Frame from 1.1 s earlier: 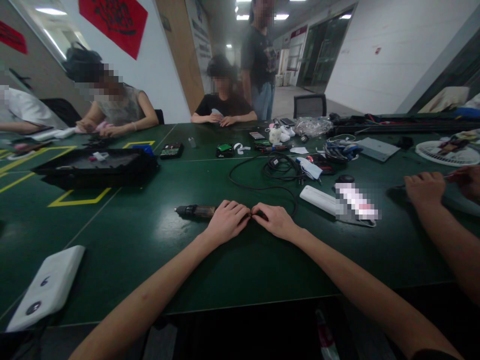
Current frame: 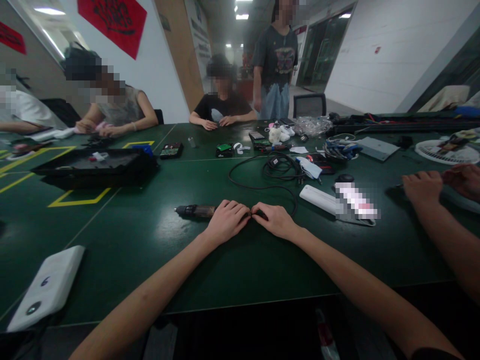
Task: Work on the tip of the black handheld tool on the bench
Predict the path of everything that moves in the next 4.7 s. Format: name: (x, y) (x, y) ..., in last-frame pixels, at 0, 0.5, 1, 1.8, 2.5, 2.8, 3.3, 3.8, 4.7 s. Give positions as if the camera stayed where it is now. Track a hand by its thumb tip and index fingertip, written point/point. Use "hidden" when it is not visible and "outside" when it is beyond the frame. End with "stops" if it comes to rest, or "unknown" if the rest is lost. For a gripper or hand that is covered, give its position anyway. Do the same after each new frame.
black electric screwdriver: (209, 212) (209, 212) (209, 212) (166, 206) (206, 212) (211, 212) (200, 210) (202, 211) (209, 211)
black power cable: (276, 186) (276, 186) (276, 186) (258, 180) (270, 180) (269, 180) (270, 180) (274, 186) (274, 186)
left hand: (249, 217)/(249, 214) (248, 217)/(249, 213) (250, 218)/(248, 213) (207, 193)/(205, 191) (244, 220)/(243, 215) (249, 224)/(250, 218) (239, 206)/(239, 202) (240, 212)/(242, 208) (246, 217)/(248, 212)
right hand: (255, 216)/(253, 213) (255, 216)/(253, 213) (255, 215)/(252, 214) (262, 209)/(256, 206) (259, 214)/(255, 211) (261, 215)/(259, 213) (264, 211)/(263, 209) (258, 212)/(254, 210) (258, 215)/(255, 212)

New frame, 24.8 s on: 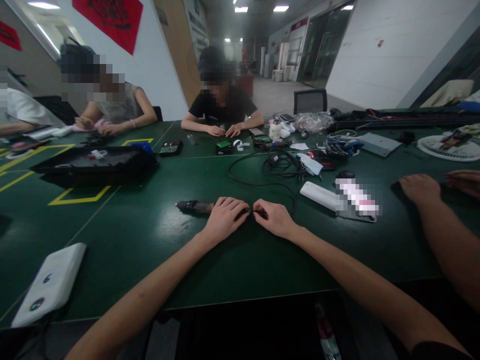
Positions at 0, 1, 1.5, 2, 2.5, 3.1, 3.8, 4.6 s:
left hand: (249, 214)/(249, 208) (248, 213)/(255, 204) (249, 215)/(255, 205) (248, 213)/(255, 204) (249, 215)/(256, 201) stops

